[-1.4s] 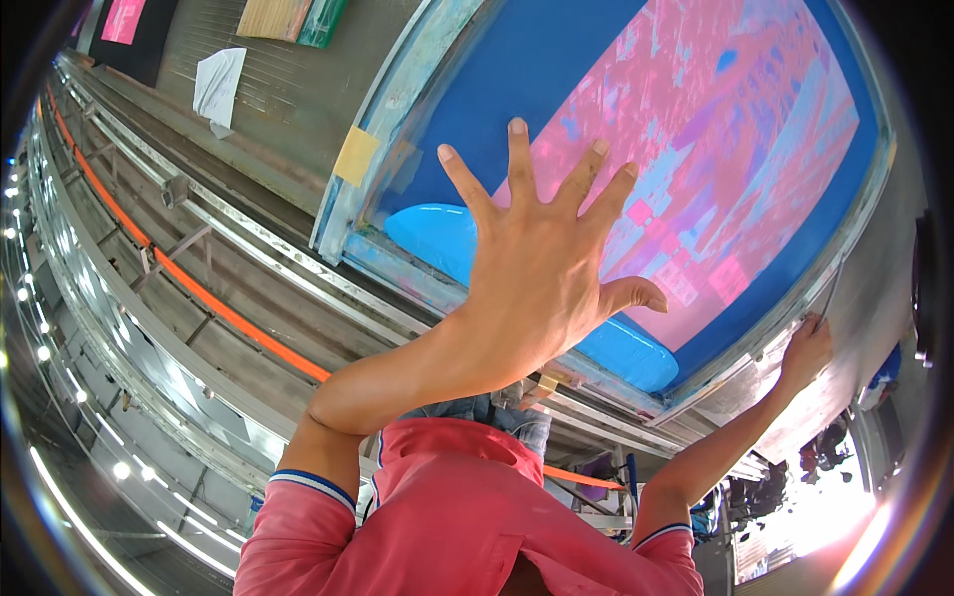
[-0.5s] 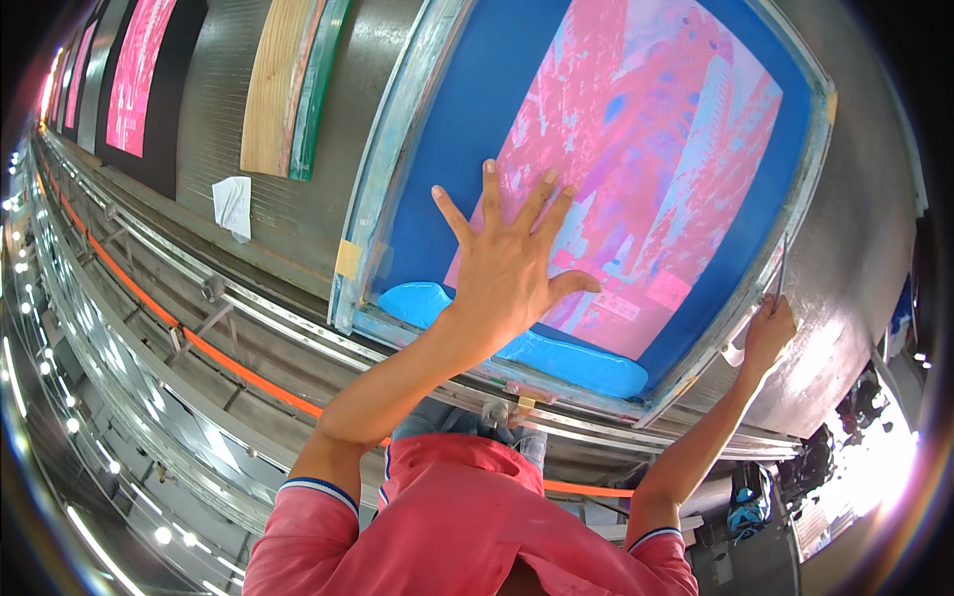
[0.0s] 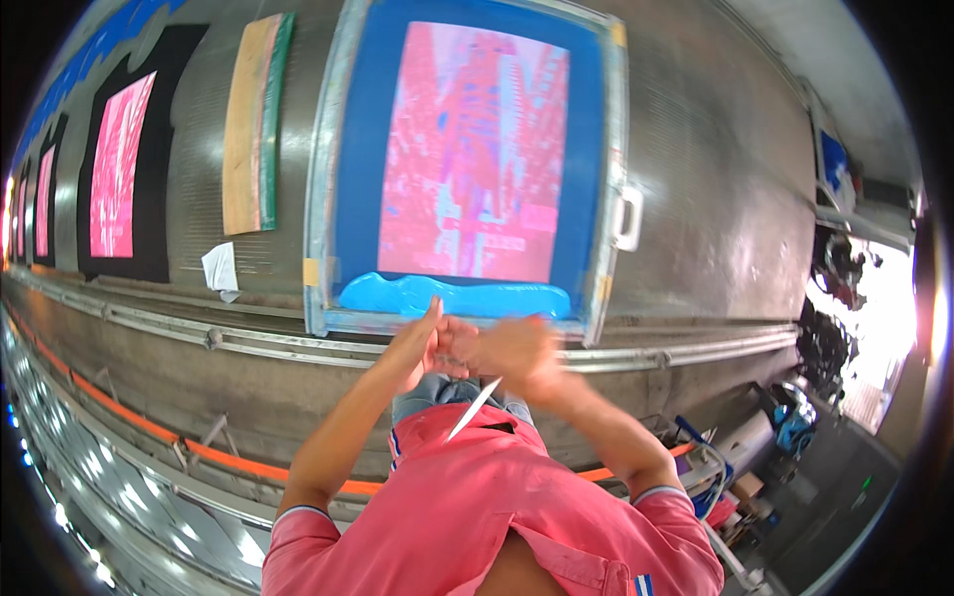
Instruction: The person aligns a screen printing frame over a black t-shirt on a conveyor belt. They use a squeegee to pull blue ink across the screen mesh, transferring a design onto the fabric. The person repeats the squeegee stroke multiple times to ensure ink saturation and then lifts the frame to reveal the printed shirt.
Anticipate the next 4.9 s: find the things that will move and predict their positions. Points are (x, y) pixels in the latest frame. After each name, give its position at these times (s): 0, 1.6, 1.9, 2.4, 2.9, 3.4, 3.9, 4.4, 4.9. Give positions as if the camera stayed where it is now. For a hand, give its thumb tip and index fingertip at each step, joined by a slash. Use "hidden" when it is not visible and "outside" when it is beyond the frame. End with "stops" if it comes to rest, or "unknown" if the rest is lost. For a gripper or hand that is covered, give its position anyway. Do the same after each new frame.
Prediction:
wooden squeegee with green blade: (256, 122) (256, 122) (256, 122) (256, 122) (256, 122) (263, 117) (440, 276) (461, 282) (467, 268)
left hand: (439, 304)/(471, 326) (397, 444)/(399, 436) (401, 444)/(403, 437) (391, 434)/(389, 430) (243, 145)/(219, 158) (258, 120)/(247, 115) (415, 272)/(420, 258) (375, 282)/(379, 268) (378, 272)/(379, 255)
right hand: (499, 351)/(492, 342) (558, 340)/(554, 336) (535, 363)/(533, 358) (578, 290)/(572, 283) (635, 177)/(636, 176) (638, 179)/(644, 180) (575, 295)/(581, 255) (558, 294)/(560, 279) (556, 287)/(556, 269)

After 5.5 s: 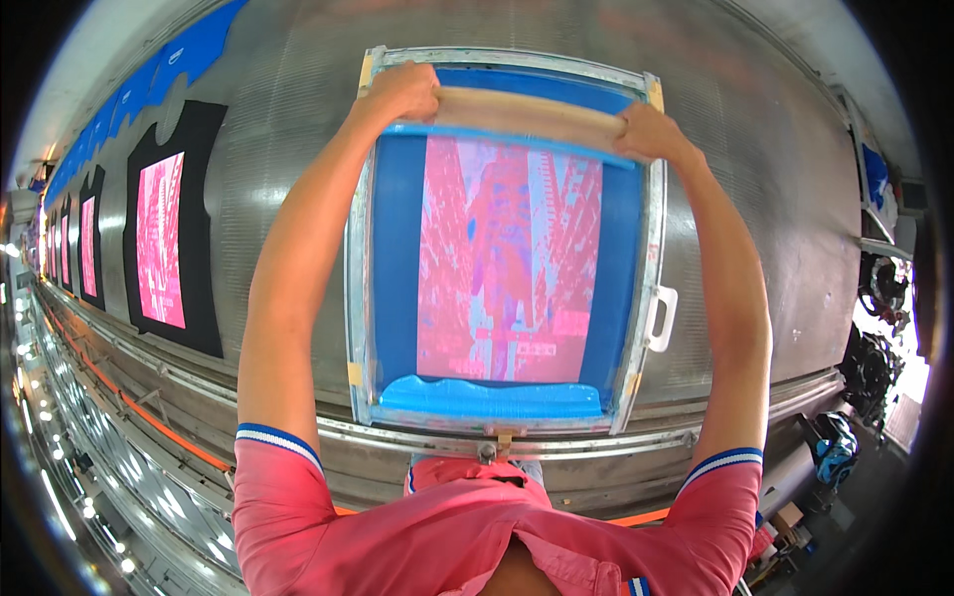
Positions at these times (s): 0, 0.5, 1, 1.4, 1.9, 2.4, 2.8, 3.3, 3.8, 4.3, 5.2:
wooden squeegee with green blade: (522, 116) (516, 89) (501, 269) (489, 408) (493, 393) (514, 122) (511, 176) (506, 250) (486, 411) (479, 446) (518, 138)
left hand: (421, 119)/(429, 103) (418, 92)/(429, 84) (401, 266)/(414, 244) (397, 396)/(412, 378) (399, 379)/(411, 363) (412, 123)/(420, 116) (415, 80)/(415, 76) (399, 243)/(416, 223) (392, 391)/(409, 373) (386, 419)/(401, 405) (404, 126)/(415, 114)
right hand: (622, 150)/(619, 131) (618, 109)/(610, 99) (609, 273)/(598, 254) (583, 408)/(574, 393) (586, 390)/(577, 377) (620, 135)/(610, 126) (621, 99)/(621, 92) (613, 258)/(599, 240) (575, 409)/(568, 396) (566, 448)/(561, 428) (623, 150)/(616, 145)

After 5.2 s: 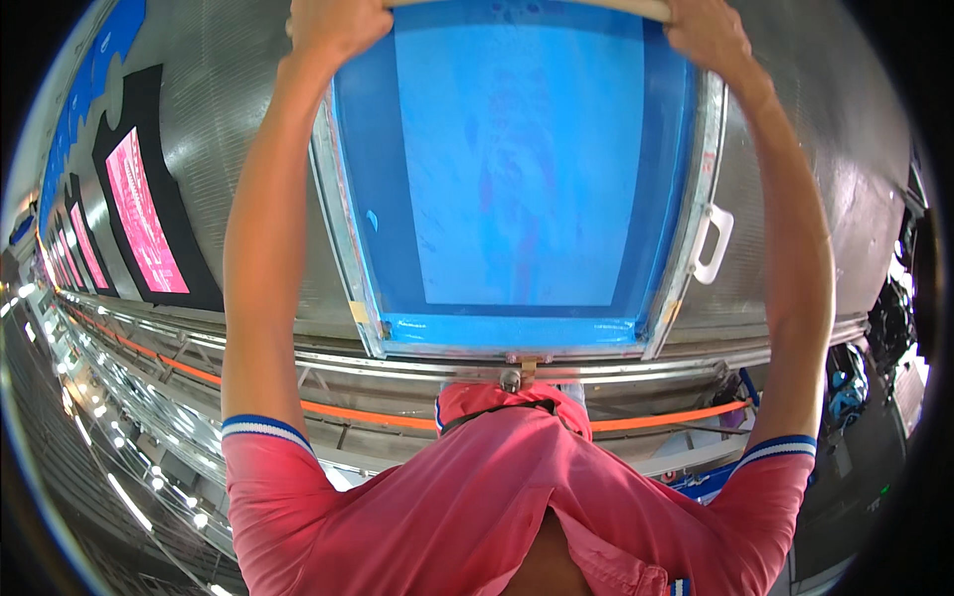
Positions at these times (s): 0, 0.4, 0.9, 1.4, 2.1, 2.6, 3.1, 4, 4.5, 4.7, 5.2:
screen printing frame with blue mesh: (522, 149) (522, 149) (522, 149) (525, 140) (287, 160) (217, 164) (205, 172) (191, 164) (186, 175) (185, 188) (165, 207)
wooden squeegee with green blade: (529, 3) (519, 258) (515, 304) (509, 309) (325, 311) (258, 292) (243, 301) (246, 311) (245, 307) (244, 302) (233, 292)
left hand: (367, 9)/outside (394, 262)/(412, 233) (423, 316)/(426, 295) (486, 319)/(492, 297) (299, 319)/(300, 302) (227, 305)/(231, 290) (216, 314)/(220, 297) (220, 321)/(220, 302) (220, 317)/(220, 299) (220, 314)/(220, 297) (214, 304)/(212, 293)
right hand: (676, 27)/(667, 19) (639, 269)/(627, 244) (635, 293)/(652, 256) (731, 168)/(728, 168) (498, 171)/(518, 157) (276, 191)/(310, 169) (246, 204)/(275, 179) (245, 195)/(269, 172) (250, 195)/(274, 174) (254, 190)/(280, 169) (244, 175)/(268, 159)

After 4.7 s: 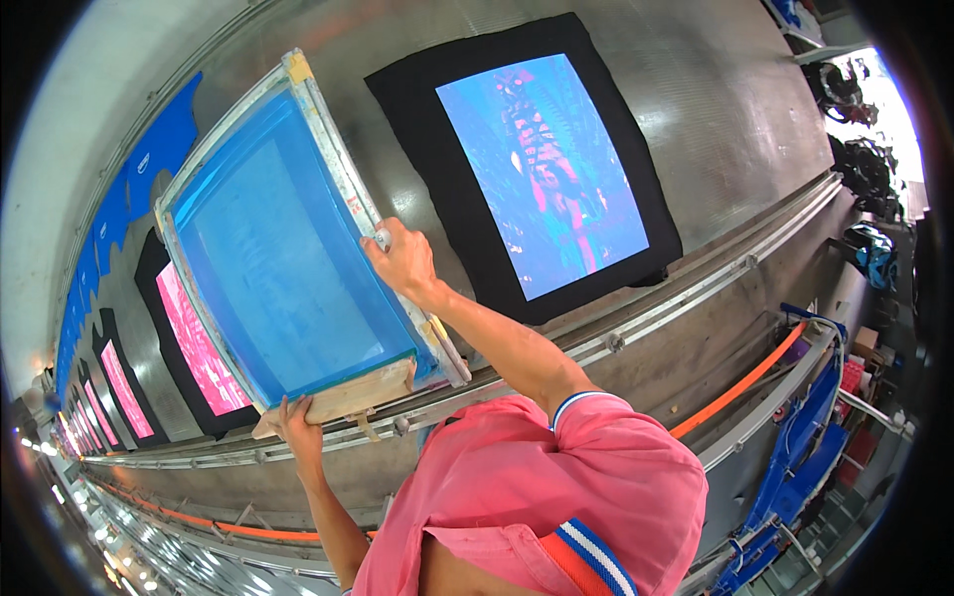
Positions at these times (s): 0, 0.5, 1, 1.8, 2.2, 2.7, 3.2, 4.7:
screen printing frame with blue mesh: (288, 261) (270, 273) (227, 310) (214, 318) (214, 320) (228, 317) stops
wooden squeegee with green blade: (337, 399) (324, 391) (279, 405) (259, 408) (254, 410) (256, 401) (243, 418) (241, 431)
left hand: (313, 416)/(310, 398) (303, 408)/(301, 395) (265, 416)/(263, 404) (245, 421)/(246, 408) (252, 417)/(248, 404) (249, 406)/(248, 398) (253, 419)/(247, 404) (272, 439)/(258, 428)
right hand: (368, 240)/(382, 229) (352, 238)/(366, 229) (299, 275)/(311, 272) (270, 296)/(281, 287) (266, 298)/(278, 289) (279, 292)/(284, 287) (311, 311)/(313, 302) (560, 345)/(567, 353)

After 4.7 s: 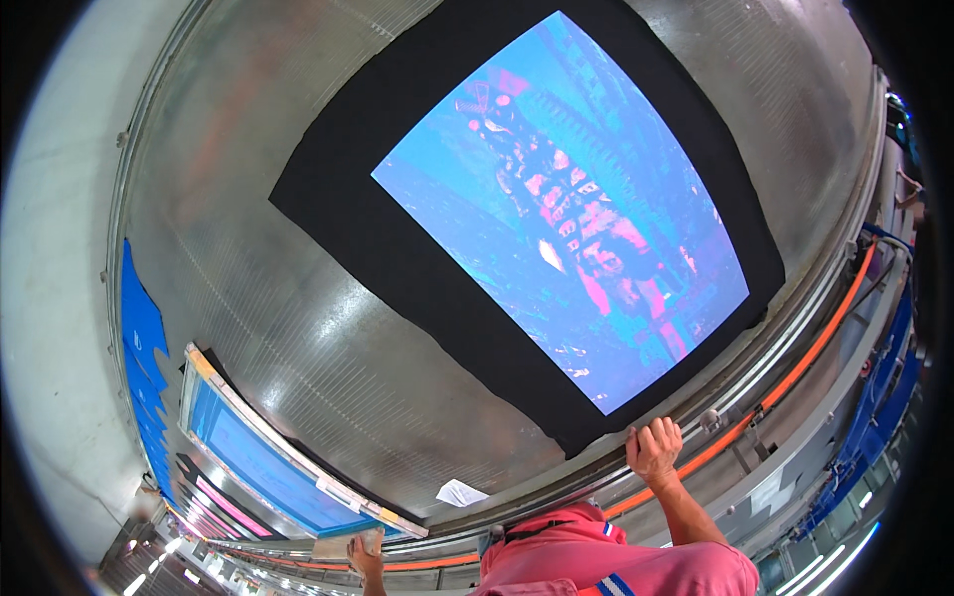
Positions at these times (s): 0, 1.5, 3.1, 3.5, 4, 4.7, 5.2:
screen printing frame with blue mesh: (276, 469) (276, 469) (276, 469) (276, 469) (299, 468) (299, 460) (286, 453)
wooden squeegee with green blade: (346, 545) (347, 545) (347, 544) (350, 521) (340, 522) (348, 515) (314, 525)
left hand: (376, 542)/(360, 535) (376, 543)/(360, 535) (369, 536)/(351, 526) (355, 532)/(341, 520) (334, 527)/(333, 522) (337, 522)/(340, 514) (303, 528)/(308, 525)
right hand: (636, 431)/(645, 442) (636, 435)/(645, 445) (644, 422)/(652, 437) (430, 444)/(440, 432) (320, 439)/(322, 421) (323, 444)/(324, 430) (327, 457)/(329, 445)

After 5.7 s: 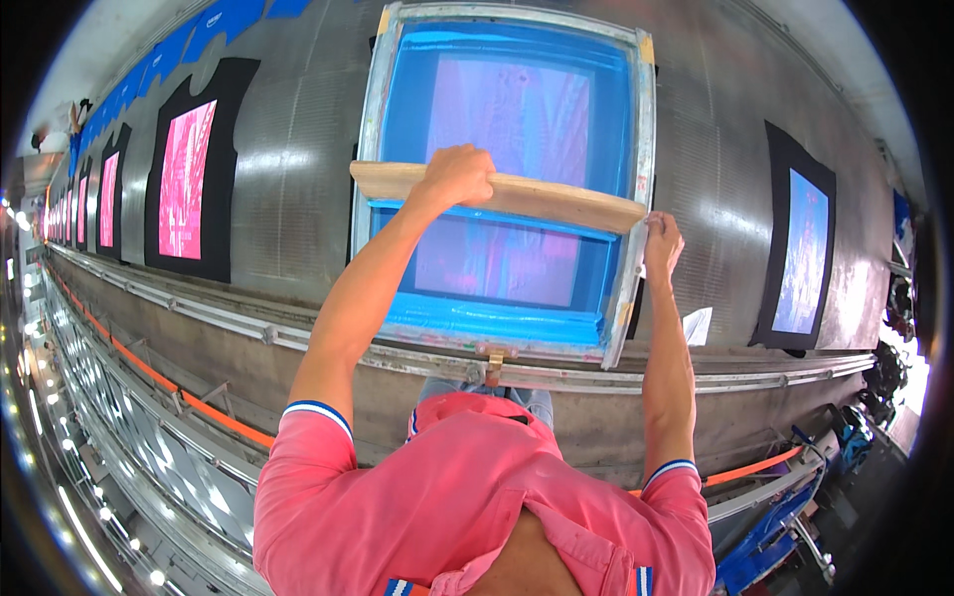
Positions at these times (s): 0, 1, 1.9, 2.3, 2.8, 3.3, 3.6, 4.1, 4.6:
wooden squeegee with green blade: (499, 195) (497, 38) (488, 262) (477, 329) (496, 204) (561, 48) (584, 101) (489, 296) (476, 345)
left hand: (469, 188)/(473, 189) (467, 44)/(464, 33) (396, 261)/(412, 238) (393, 323)/(407, 301) (403, 203)/(416, 193) (426, 47)/(429, 42) (426, 89)/(421, 88) (411, 295)/(415, 283) (399, 337)/(409, 316)
right hand: (653, 217)/(652, 214) (601, 62)/(598, 50) (579, 279)/(574, 264) (562, 347)/(558, 337) (589, 213)/(584, 211) (601, 58)/(599, 52) (602, 108)/(598, 98) (578, 308)/(572, 295) (560, 357)/(551, 335)

